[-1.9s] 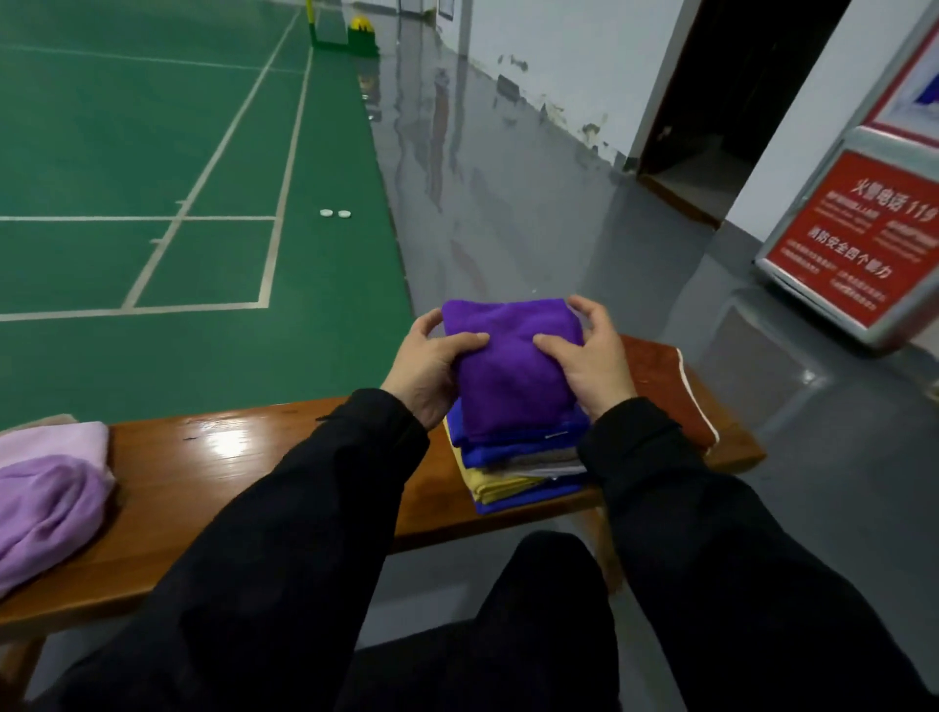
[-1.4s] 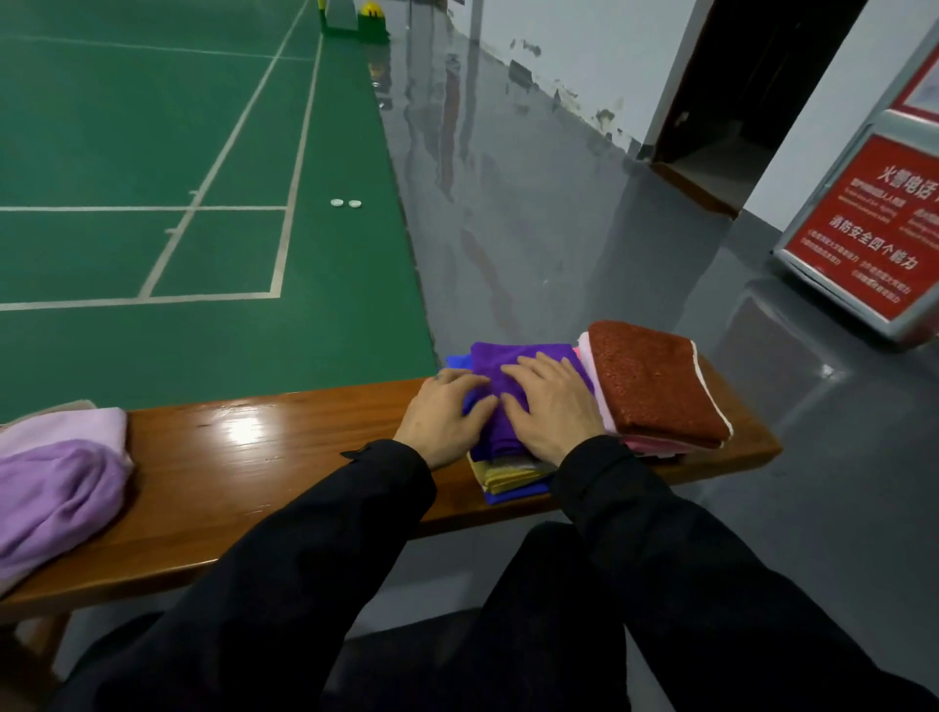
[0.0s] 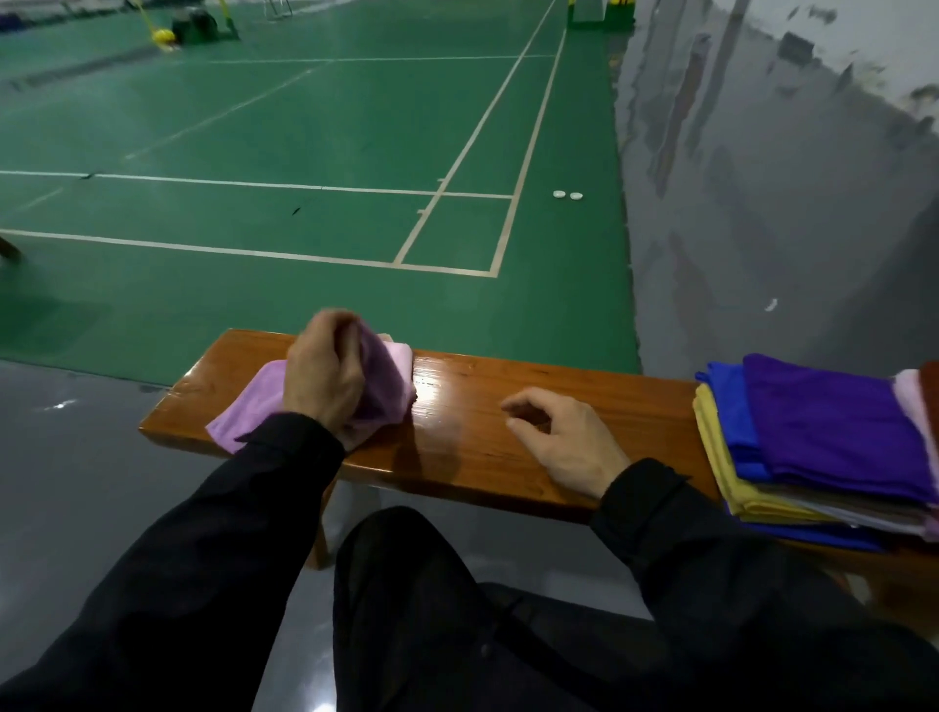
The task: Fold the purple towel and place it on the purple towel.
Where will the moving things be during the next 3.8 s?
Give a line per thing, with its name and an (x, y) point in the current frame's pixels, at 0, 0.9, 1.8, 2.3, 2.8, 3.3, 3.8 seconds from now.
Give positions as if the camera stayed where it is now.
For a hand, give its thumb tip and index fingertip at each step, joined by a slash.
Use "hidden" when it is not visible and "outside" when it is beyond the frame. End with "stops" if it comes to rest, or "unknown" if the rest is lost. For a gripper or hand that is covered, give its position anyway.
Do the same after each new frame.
light purple towel: (330, 389) (614, 339) (623, 374) (663, 410) (651, 443) (610, 392) (646, 351)
left hand: (348, 328)/(356, 326) (616, 318)/(601, 343) (664, 296)/(651, 306) (662, 212)/(698, 230) (591, 333)/(640, 355) (513, 284)/(536, 293) (511, 269)/(528, 265)
right hand: (506, 420)/(498, 403) (671, 156)/(642, 180) (668, 131)/(645, 152) unknown

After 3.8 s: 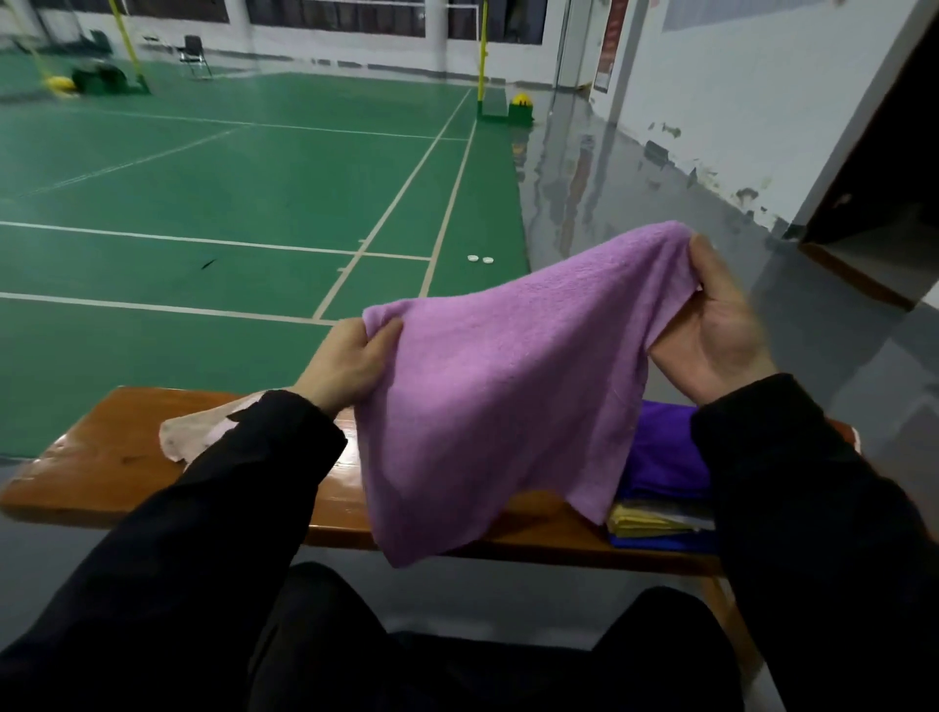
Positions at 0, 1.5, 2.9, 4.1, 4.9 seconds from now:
light purple towel: (514, 389) (462, 490) (449, 486) (439, 486) (451, 484)
left hand: (404, 324)/(420, 320) (349, 551)/(355, 560) (357, 463)/(346, 468) (367, 403)/(350, 384) (371, 469)/(358, 467)
right hand: (685, 233)/(646, 240) (569, 532)/(576, 535) (506, 426)/(507, 410) (477, 403)/(485, 386) (551, 463)/(553, 465)

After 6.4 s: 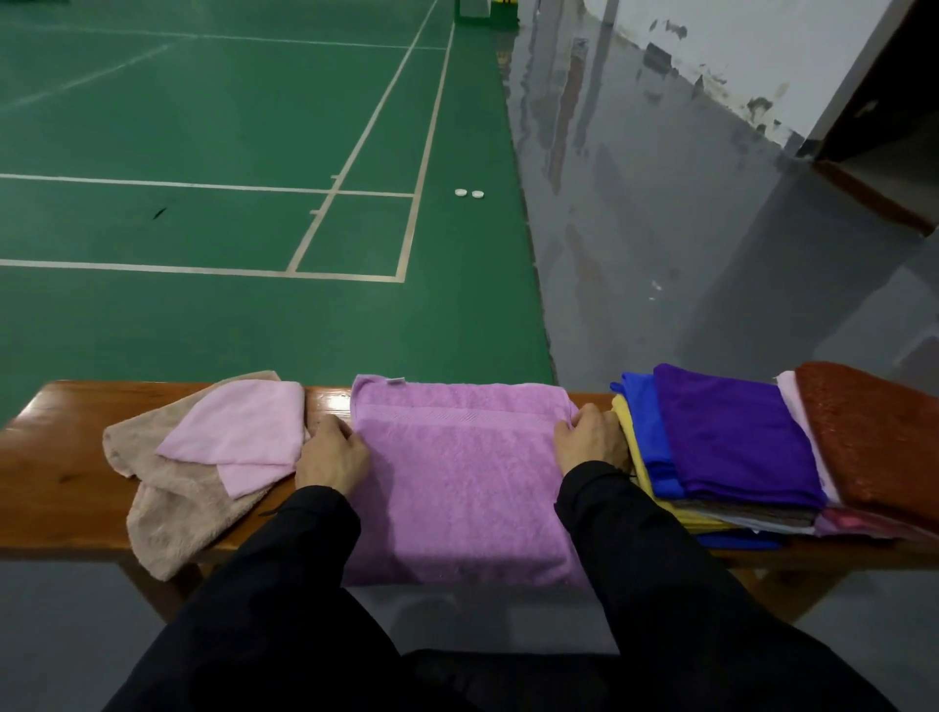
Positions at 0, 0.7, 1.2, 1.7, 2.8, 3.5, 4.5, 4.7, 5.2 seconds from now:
light purple towel: (461, 479) (460, 479) (472, 489) (455, 453) (458, 506) (461, 502) (451, 512) (454, 511) (458, 508)
left hand: (352, 434)/(350, 439) (375, 444)/(347, 441) (366, 465)/(332, 432) (279, 407)/(298, 383) (345, 494)/(347, 488) (350, 437)/(343, 444) (338, 464)/(343, 461) (340, 467)/(353, 464) (340, 453)/(351, 444)
right hand: (566, 423)/(580, 428) (562, 425)/(585, 410) (571, 460)/(585, 452) (614, 416)/(604, 401) (557, 482)/(548, 476) (563, 430)/(563, 429) (558, 454)/(553, 449) (559, 451)/(560, 449) (558, 429)/(550, 433)

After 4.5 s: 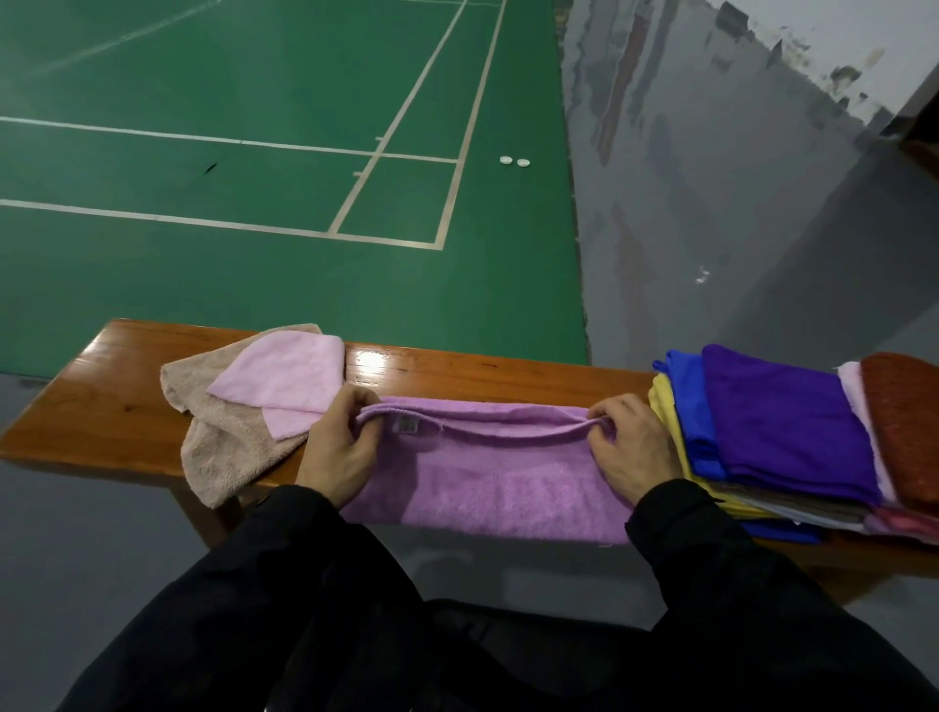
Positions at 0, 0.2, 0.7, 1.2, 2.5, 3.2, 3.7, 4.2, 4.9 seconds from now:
light purple towel: (484, 473) (488, 471) (491, 469) (489, 466) (508, 459) (523, 468) (578, 444) (579, 459) (580, 469)
left hand: (377, 416)/(383, 412) (380, 418)/(392, 416) (379, 406)/(390, 399) (381, 401)/(375, 383) (495, 445)/(473, 397) (429, 403)/(423, 380) (681, 466)/(652, 433) (553, 438)/(519, 400) (548, 440)/(531, 387)
right hand: (595, 427)/(590, 422) (597, 423)/(599, 420) (598, 402)/(588, 405) (590, 407)/(595, 398) (540, 478)/(548, 426) (638, 464)/(634, 423) (750, 487)/(730, 442) (604, 476)/(598, 460) (635, 400)/(623, 389)

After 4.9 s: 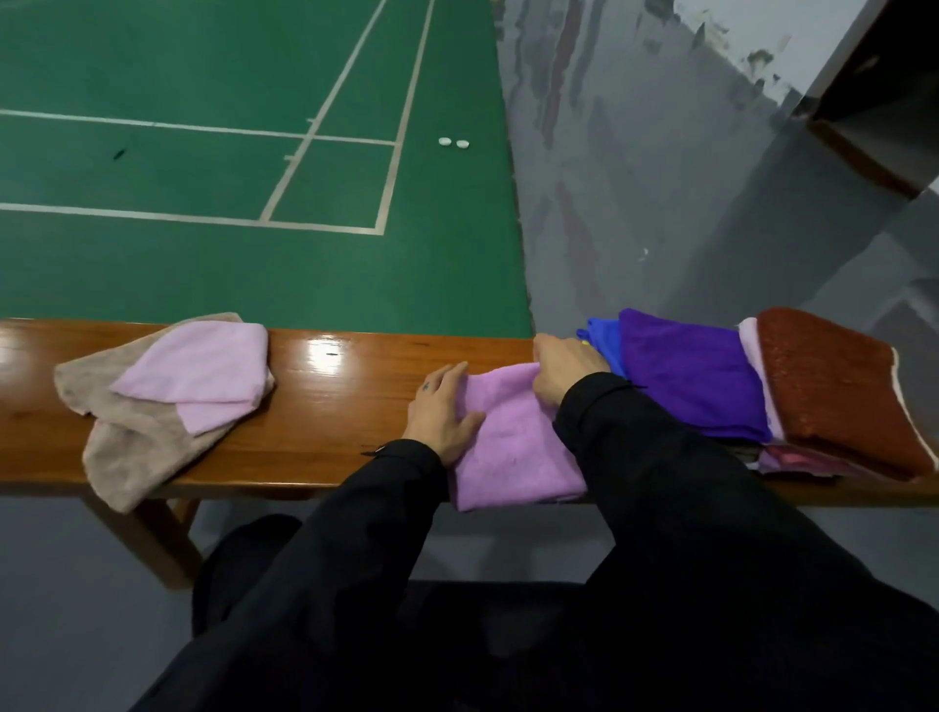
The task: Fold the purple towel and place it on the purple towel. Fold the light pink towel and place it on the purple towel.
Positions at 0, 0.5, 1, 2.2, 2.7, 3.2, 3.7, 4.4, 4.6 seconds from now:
light purple towel: (512, 439) (492, 426) (534, 398) (677, 358) (695, 367) stops
light pink towel: (202, 370) (202, 370) (202, 370) (202, 370) (202, 370) (207, 367) (234, 330) (446, 388) (447, 390)
left hand: (480, 413)/(461, 363) (475, 419)/(430, 418) (562, 343)/(507, 278) (674, 374)/(651, 334) (511, 325)/(531, 338) (213, 411)/(204, 395) (182, 318)/(196, 324) (432, 331)/(453, 341) (435, 334)/(456, 355)
right hand: (558, 368)/(548, 358) (495, 413)/(502, 372) unknown

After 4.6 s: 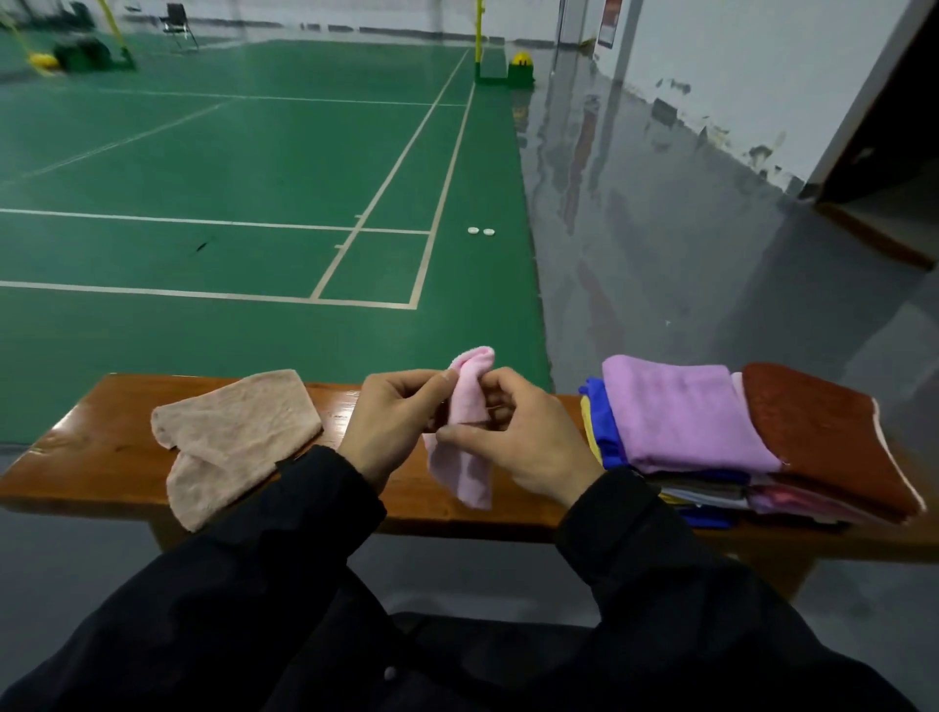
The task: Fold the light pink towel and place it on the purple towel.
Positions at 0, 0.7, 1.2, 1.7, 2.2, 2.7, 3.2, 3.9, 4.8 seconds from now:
light pink towel: (465, 426) (487, 412) (487, 423) (461, 474) (456, 499) (490, 464) (495, 439) (445, 468) (441, 461)
left hand: (453, 372)/(469, 389) (490, 425)/(476, 359) (468, 410)/(472, 379) (481, 371)/(475, 390) (497, 393)/(468, 397) (447, 425)/(449, 447) (440, 413)/(428, 426) (371, 541)/(376, 535) (373, 429)/(360, 442)
right hand: (444, 423)/(462, 387) (490, 360)/(474, 370) (513, 354)/(495, 364) (464, 396)/(468, 373) (492, 407)/(462, 397) (533, 357)/(507, 373) (557, 328)/(540, 344) (533, 515)/(519, 505) (514, 414)/(512, 422)

